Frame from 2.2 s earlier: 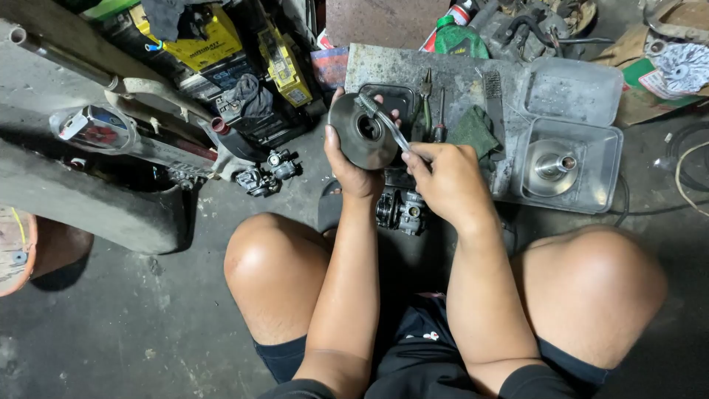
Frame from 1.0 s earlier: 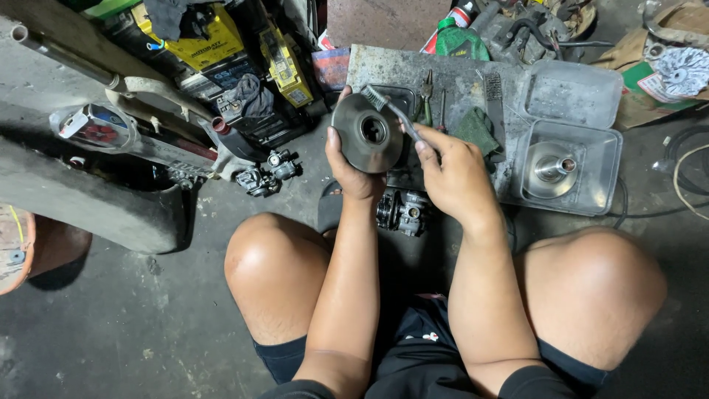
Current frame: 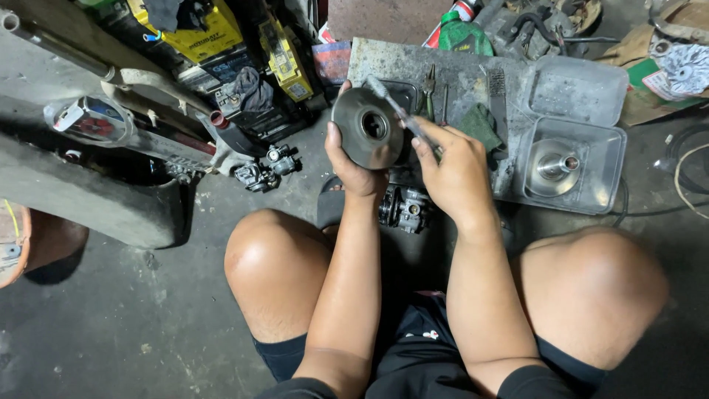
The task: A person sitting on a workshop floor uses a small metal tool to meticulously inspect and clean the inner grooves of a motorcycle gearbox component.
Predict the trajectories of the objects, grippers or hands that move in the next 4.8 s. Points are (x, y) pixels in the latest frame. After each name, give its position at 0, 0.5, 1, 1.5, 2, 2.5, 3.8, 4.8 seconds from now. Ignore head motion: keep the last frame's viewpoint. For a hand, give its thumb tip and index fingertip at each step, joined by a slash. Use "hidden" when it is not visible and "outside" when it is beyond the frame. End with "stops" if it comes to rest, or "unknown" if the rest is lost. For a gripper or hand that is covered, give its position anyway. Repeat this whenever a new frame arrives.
gray toothbrush: (402, 114) (399, 126) (399, 127) (403, 127) (407, 124) (400, 130) (398, 126) (412, 128)
left hand: (328, 125)/(336, 86) (321, 124)/(337, 83) (318, 126)/(336, 85) (319, 127)/(341, 87) (320, 127)/(342, 86) (311, 130)/(333, 89) (337, 128)/(351, 86) (338, 124)/(350, 86)
right hand: (418, 140)/(413, 123) (417, 152)/(409, 137) (416, 153)/(408, 139) (418, 152)/(410, 141) (428, 150)/(418, 135) (418, 152)/(411, 137) (416, 148)/(406, 149) (425, 147)/(418, 142)

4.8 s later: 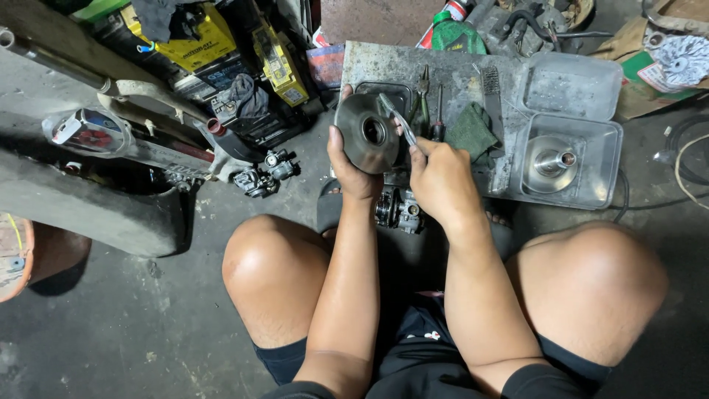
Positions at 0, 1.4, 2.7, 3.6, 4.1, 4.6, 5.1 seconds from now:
round metal pulley disc with hub: (369, 134) (348, 131) (339, 133) (333, 132) (335, 131) (347, 130) (365, 131)
gray toothbrush: (405, 130) (400, 136) (386, 140) (407, 136) (399, 164) (418, 134) (423, 125)
left hand: (331, 128)/(342, 89) (307, 137)/(311, 99) (298, 139)/(308, 99) (285, 141)/(302, 100) (282, 141)/(302, 98) (292, 129)/(319, 90) (314, 114)/(347, 87)
right hand: (418, 148)/(412, 143) (416, 156)/(410, 153) (410, 161)/(396, 148) (432, 154)/(418, 143) (423, 176)/(411, 169) (439, 153)/(431, 142) (446, 145)/(434, 135)

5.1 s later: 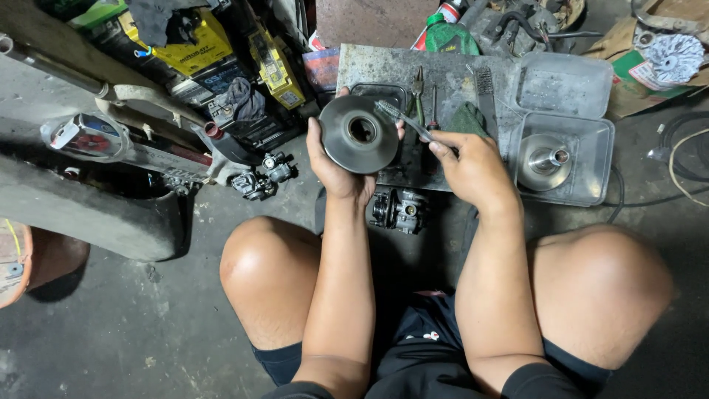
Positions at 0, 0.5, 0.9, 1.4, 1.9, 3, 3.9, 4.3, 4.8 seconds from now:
round metal pulley disc with hub: (359, 134) (368, 135) (370, 136) (374, 136) (380, 139) (377, 137) (368, 134) (361, 132) (345, 133)
gray toothbrush: (417, 127) (419, 123) (423, 123) (387, 155) (397, 129) (401, 130) (393, 150) (390, 143) (397, 152)
left hand: (308, 118)/(340, 91) (316, 113)/(353, 91) (325, 113)/(359, 91) (319, 117)/(368, 93) (326, 114)/(372, 94) (333, 111)/(362, 92) (321, 117)/(349, 90) (310, 124)/(336, 89) (298, 134)/(311, 97)
right hand: (439, 147)/(428, 137) (438, 142)/(431, 136) (439, 141)/(436, 138) (417, 168)/(407, 170) (417, 146)/(411, 143) (420, 149)/(413, 145) (420, 165)/(407, 155) (414, 159)/(404, 151) (420, 169)/(411, 164)

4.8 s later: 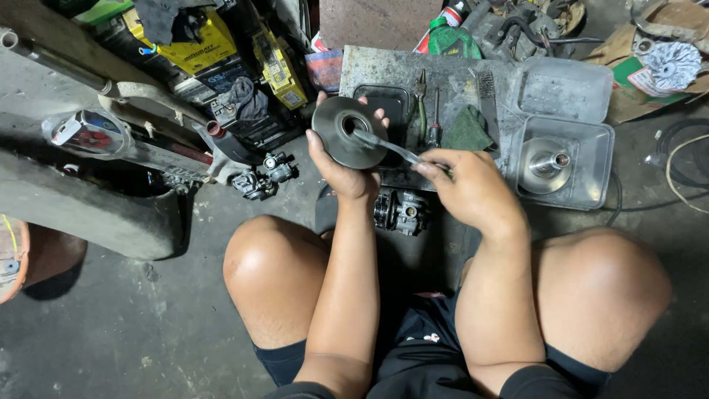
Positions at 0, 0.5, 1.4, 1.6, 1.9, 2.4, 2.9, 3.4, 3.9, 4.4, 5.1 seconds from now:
round metal pulley disc with hub: (350, 132) (337, 136) (334, 137) (341, 135) (345, 135) (349, 136) (358, 133) (367, 136) (375, 136) (369, 134) (364, 132)
gray toothbrush: (402, 152) (392, 161) (394, 159) (400, 154) (408, 139) (411, 137) (418, 128) (408, 130) (396, 139) (413, 130) (392, 141)
left hand: (303, 132)/(317, 95) (292, 147)/(292, 109) (285, 149)/(294, 108) (290, 144)/(305, 101) (293, 143)/(311, 99) (299, 140)/(314, 99) (309, 136)/(330, 96) (319, 128)/(343, 90) (329, 120)/(356, 88) (327, 123)/(343, 90) (321, 122)/(338, 90)
right hand: (425, 169)/(416, 164) (416, 181)/(405, 178) (416, 178)/(408, 174) (418, 172)/(412, 166) (425, 160)/(421, 154) (429, 155)/(425, 152) (432, 149)/(431, 145) (428, 149)/(421, 144) (419, 157)/(411, 151) (432, 151)/(428, 149) (415, 162)/(407, 157)

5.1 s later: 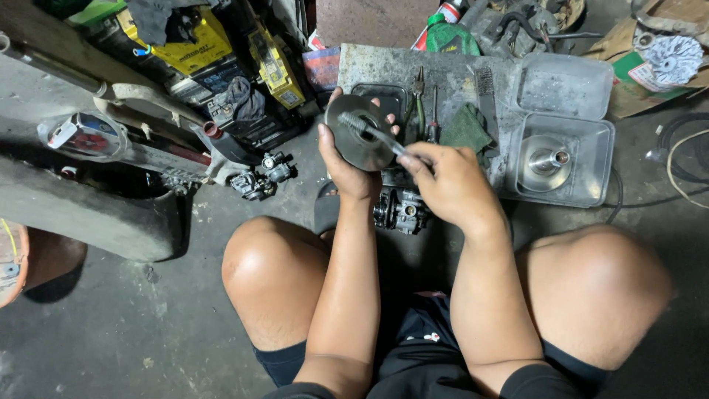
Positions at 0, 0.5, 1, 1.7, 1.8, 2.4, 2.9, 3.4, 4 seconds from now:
round metal pulley disc with hub: (360, 132) (344, 133) (335, 136) (341, 133) (345, 134) (364, 134) (367, 136) (351, 133) (349, 133)
gray toothbrush: (388, 141) (406, 152) (405, 157) (406, 154) (406, 148) (398, 131) (401, 130) (407, 137) (406, 131)
left hand: (316, 123)/(332, 90) (296, 136)/(307, 101) (287, 143)/(297, 104) (290, 141)/(305, 99) (293, 137)/(310, 96) (313, 125)/(338, 86) (320, 128)/(338, 89) (310, 136)/(317, 98) (300, 135)/(316, 95)
right hand: (411, 161)/(403, 156) (428, 169)/(419, 169) (423, 174)/(417, 174) (425, 173)/(418, 172) (425, 169)/(418, 168) (420, 154)/(413, 156) (416, 154)/(416, 154) (425, 159)/(426, 160) (422, 155)/(420, 155)

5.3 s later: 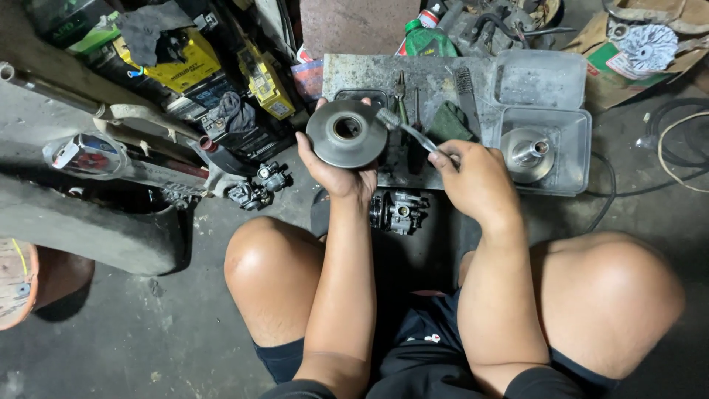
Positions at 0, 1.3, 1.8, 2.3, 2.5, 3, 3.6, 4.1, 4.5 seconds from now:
round metal pulley disc with hub: (347, 133) (429, 146) (407, 129) (346, 132) (335, 135) (332, 136) (335, 135) (337, 134) (353, 137)
gray toothbrush: (420, 137) (465, 97) (465, 103) (429, 98) (404, 129) (395, 136) (389, 125) (382, 156) (368, 148)
left hand: (294, 130)/(318, 99) (448, 177)/(418, 91) (411, 146)/(353, 100) (321, 125)/(327, 108) (312, 125)/(309, 115) (306, 127)/(309, 113) (309, 124)/(317, 113) (323, 125)/(316, 115) (329, 139)/(338, 98)
right hand: (437, 157)/(435, 155) (434, 132)/(446, 126) (434, 124)/(446, 119) (431, 124)/(424, 124) (417, 147)/(413, 140) (407, 147)/(407, 144) (406, 141)/(402, 135) (404, 166)/(394, 156) (394, 174)/(379, 160)

